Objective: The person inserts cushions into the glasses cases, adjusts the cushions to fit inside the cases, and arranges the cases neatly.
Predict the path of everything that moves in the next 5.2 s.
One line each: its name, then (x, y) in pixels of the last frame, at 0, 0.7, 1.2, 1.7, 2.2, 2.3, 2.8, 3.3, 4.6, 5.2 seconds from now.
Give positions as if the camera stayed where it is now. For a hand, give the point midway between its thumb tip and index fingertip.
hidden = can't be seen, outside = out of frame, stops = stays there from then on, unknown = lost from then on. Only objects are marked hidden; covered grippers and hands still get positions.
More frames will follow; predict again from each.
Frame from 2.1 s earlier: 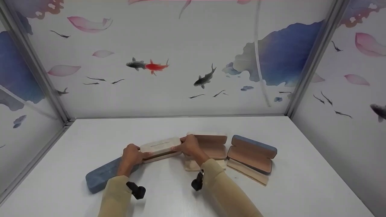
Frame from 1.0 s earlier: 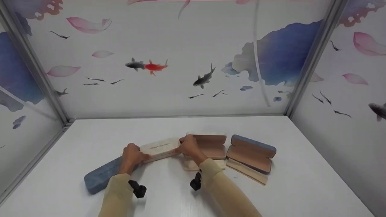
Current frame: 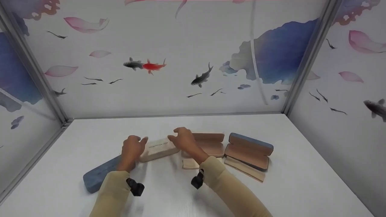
pale yellow cloth cushion: (192, 163) (192, 163) (192, 163) (192, 163) (192, 163) (192, 163) (192, 163) (207, 159) (204, 164) (204, 159)
left hand: (147, 139) (156, 124) (168, 124) (183, 132) (188, 141) (190, 143) (189, 156) (189, 162) (189, 163) (188, 158)
right hand: (175, 134) (193, 125) (212, 127) (223, 134) (221, 142) (220, 144) (222, 154) (222, 161) (221, 164) (221, 158)

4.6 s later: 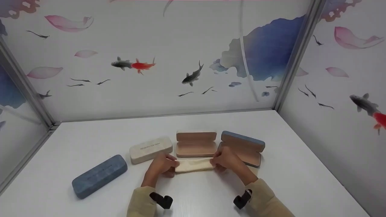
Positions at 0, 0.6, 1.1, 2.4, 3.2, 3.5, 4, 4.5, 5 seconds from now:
pale yellow cloth cushion: (195, 165) (195, 160) (194, 151) stops
left hand: (181, 163) (181, 158) (179, 148) (181, 143) (181, 144) (179, 143) (177, 135) (180, 133) (180, 134)
right hand: (214, 162) (214, 157) (213, 148) (216, 144) (215, 144) (216, 143) (216, 135) (218, 135) (215, 135)

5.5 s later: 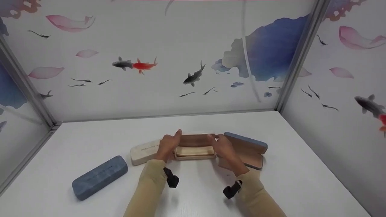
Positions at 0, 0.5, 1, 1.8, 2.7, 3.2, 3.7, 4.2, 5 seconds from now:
left hand: (179, 135) (181, 136) (180, 136) (180, 140) (181, 142) (181, 142) (181, 143) (181, 145) (182, 147)
right hand: (216, 136) (213, 137) (213, 135) (210, 141) (211, 144) (211, 146) (212, 148) (211, 150) (212, 152)

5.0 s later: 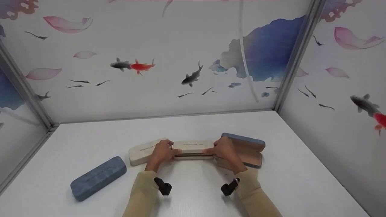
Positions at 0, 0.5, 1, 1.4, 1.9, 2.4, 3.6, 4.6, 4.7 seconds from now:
left hand: (180, 147) (180, 148) (180, 149) (180, 150) (179, 148) (177, 137) (207, 139) (223, 159) (223, 159)
right hand: (210, 151) (213, 152) (211, 153) (210, 154) (211, 144) (214, 134) (251, 141) (258, 166) (259, 167)

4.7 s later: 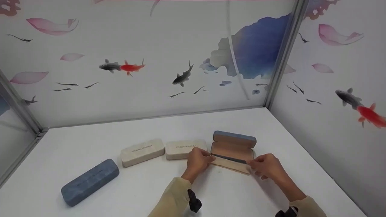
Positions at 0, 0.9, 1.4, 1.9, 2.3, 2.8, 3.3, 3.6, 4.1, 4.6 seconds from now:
beige cloth cushion: (231, 165) (230, 165) (229, 162) (230, 158) (228, 155) (227, 150) (227, 145) (228, 147) (230, 148) (232, 150)
left hand: (215, 157) (214, 161) (215, 157) (214, 149) (214, 146) (213, 142) (213, 139) (213, 140) (216, 140) (216, 141)
right hand: (251, 163) (250, 169) (248, 164) (247, 156) (245, 153) (243, 148) (245, 145) (245, 145) (246, 146) (250, 149)

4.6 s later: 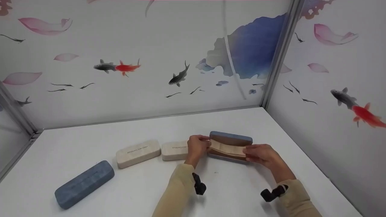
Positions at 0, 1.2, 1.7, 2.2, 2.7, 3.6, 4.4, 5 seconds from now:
left hand: (213, 141) (211, 141) (214, 130) (220, 136) (220, 137) (217, 134) (216, 136) (218, 139)
right hand: (246, 149) (247, 150) (256, 146) (255, 140) (252, 141) (251, 141) (247, 143) (249, 146)

